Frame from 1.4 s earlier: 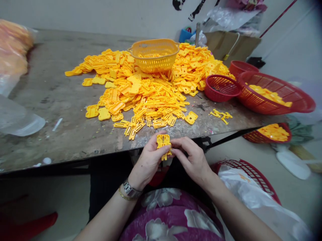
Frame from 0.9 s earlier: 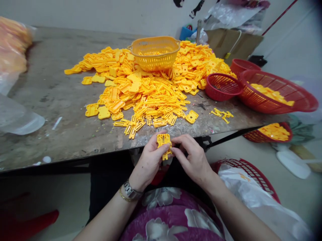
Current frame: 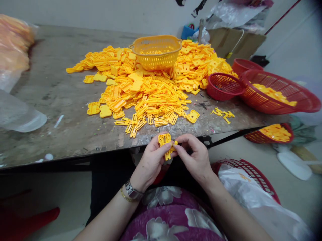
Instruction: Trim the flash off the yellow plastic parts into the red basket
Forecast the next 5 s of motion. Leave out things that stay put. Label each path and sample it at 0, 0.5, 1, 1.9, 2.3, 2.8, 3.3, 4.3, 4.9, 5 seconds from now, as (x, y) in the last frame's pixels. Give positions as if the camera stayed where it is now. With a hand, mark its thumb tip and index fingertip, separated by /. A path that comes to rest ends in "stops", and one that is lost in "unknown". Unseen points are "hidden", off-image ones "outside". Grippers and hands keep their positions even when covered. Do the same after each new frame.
yellow ribbed plastic housing: (166, 143) (175, 152) (185, 163) (187, 168) (185, 164) (175, 160) (179, 153) (168, 137) stops
small yellow plastic pin: (175, 143) (187, 147) (193, 162) (196, 169) (195, 166) (184, 159) (189, 151) (171, 136) stops
left hand: (173, 143)/(170, 135) (185, 154)/(182, 145) (197, 166)/(191, 155) (199, 172)/(195, 159) (196, 167)/(193, 157) (183, 161)/(181, 150) (182, 156)/(181, 142) (170, 140)/(170, 126) (171, 138)/(173, 127) (171, 138)/(173, 127)
right hand: (178, 146)/(177, 146) (188, 150)/(185, 144) (196, 160)/(196, 160) (202, 170)/(196, 168) (200, 168)/(195, 168) (191, 163)/(186, 161) (195, 158)/(192, 155) (176, 143)/(173, 141) (178, 143)/(175, 142) (178, 144)/(175, 142)

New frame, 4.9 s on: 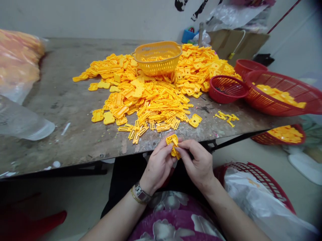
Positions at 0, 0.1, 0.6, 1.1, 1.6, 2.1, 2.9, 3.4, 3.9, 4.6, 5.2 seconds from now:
yellow ribbed plastic housing: (172, 143) (172, 143) (172, 145) (173, 146) (174, 147) (173, 147) (175, 150) (177, 154) (174, 154) (171, 149) (170, 147)
small yellow plastic pin: (175, 143) (175, 143) (175, 145) (176, 146) (177, 147) (176, 150) hidden hidden hidden hidden hidden
left hand: (173, 145)/(175, 133) (173, 145)/(175, 133) (172, 145)/(175, 135) (173, 146)/(175, 135) (174, 147)/(179, 138) (174, 147)/(180, 142) (177, 148)/(177, 138) (179, 154)/(177, 135) (179, 152)/(173, 135) (168, 146)/(176, 140) (167, 145)/(173, 141)
right hand: (181, 150)/(177, 149) (180, 150)/(177, 149) (178, 153)/(174, 152) (181, 153)/(178, 153) (180, 154)/(178, 153) (179, 155)/(175, 153) (185, 150)/(181, 144) (180, 147)/(177, 147) (176, 147)/(175, 148) (180, 142)/(177, 137) (196, 121)/(196, 113)

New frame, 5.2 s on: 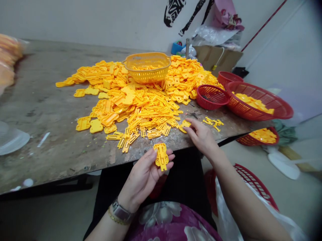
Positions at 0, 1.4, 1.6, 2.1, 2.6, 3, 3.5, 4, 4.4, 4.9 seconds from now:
yellow ribbed plastic housing: (161, 155) (163, 155) (163, 155) (163, 157) (162, 158) (161, 159) (164, 162) stops
yellow plastic cover with hole: (185, 126) (194, 134) (192, 135) (178, 148) (170, 156) (168, 159) (166, 159) stops
left hand: (158, 152)/(164, 148) (160, 152)/(165, 148) (160, 153)/(165, 149) (161, 153)/(166, 148) (161, 154)/(166, 148) (161, 153)/(168, 149) (161, 154)/(167, 149) (161, 154)/(168, 149) (162, 154)/(169, 149) (164, 157)/(171, 152)
right hand: (185, 128)/(185, 120) (196, 131)/(195, 128) (194, 131)/(195, 130) (181, 140)/(181, 140) (173, 147)/(172, 146) (171, 149)/(171, 148) (169, 150)/(169, 150) stops

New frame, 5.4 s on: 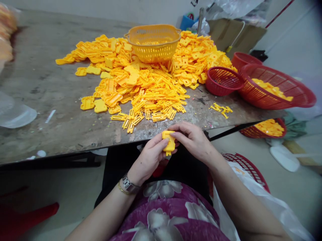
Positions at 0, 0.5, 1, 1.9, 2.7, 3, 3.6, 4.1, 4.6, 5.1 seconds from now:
yellow ribbed plastic housing: (169, 145) (170, 146) (171, 143) (167, 140) (167, 142) (166, 141) (166, 141) (166, 140) (168, 137) (170, 139)
left hand: (170, 139)/(177, 134) (172, 143)/(174, 132) (171, 142)/(176, 135) (163, 137)/(170, 133) (163, 138)/(169, 135) (163, 138)/(169, 135) (162, 137)/(169, 134) (165, 138)/(171, 135) (168, 142)/(173, 134) (170, 145)/(176, 141)
right hand: (173, 134)/(168, 132) (173, 136)/(168, 134) (176, 131)/(172, 130) (169, 146)/(165, 125) (169, 147)/(166, 126) (169, 146)/(166, 126) (167, 146)/(165, 127) (167, 146)/(165, 127) (172, 139)/(169, 126) (173, 135)/(170, 137)

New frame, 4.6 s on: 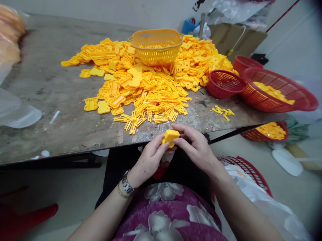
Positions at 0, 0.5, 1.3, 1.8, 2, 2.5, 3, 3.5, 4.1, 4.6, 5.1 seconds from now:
yellow ribbed plastic housing: (170, 139) (172, 141) (168, 132) (165, 127) (166, 126) (161, 123) (162, 122) (162, 124) (161, 125) (160, 127) (164, 132)
yellow plastic cover with hole: (171, 137) (172, 140) (168, 131) (165, 125) (166, 125) (161, 122) (162, 121) (162, 123) (161, 124) (160, 126) (164, 131)
left hand: (171, 144)/(175, 136) (173, 146)/(179, 143) (166, 137)/(171, 134) (162, 131)/(166, 128) (163, 131)/(168, 130) (161, 129)/(164, 125) (162, 126)/(167, 121) (164, 125)/(166, 124) (160, 124)/(164, 120) (159, 127)/(165, 122) (163, 130)/(168, 126)
right hand: (175, 140)/(171, 127) (176, 137)/(172, 139) (174, 129)/(171, 130) (167, 134)/(166, 134) (168, 132)/(168, 133) (165, 129)/(164, 121) (166, 126)/(161, 120) (167, 129)/(162, 124) (169, 132)/(167, 118) (163, 143)/(161, 115) (163, 145)/(161, 117)

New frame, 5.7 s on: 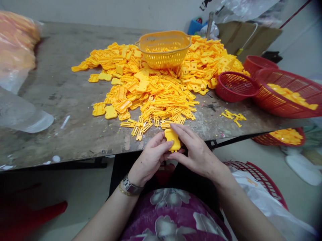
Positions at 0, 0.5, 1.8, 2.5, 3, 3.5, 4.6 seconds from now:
yellow ribbed plastic housing: (173, 140) (172, 139) (176, 141) (175, 136) (301, 75) hidden hidden
yellow plastic cover with hole: (173, 139) (172, 139) (176, 140) (175, 135) (302, 74) hidden hidden
left hand: (175, 141)/(177, 134) (173, 139)/(177, 133) (176, 147)/(180, 144) (172, 143)/(175, 136) (169, 141)/(172, 137) (171, 139)/(174, 137) (155, 99)/(153, 98)
right hand: (171, 155)/(169, 125) (172, 155)/(171, 125) (181, 137)/(177, 137) (185, 128)/(181, 130) (305, 69)/(300, 71) unknown

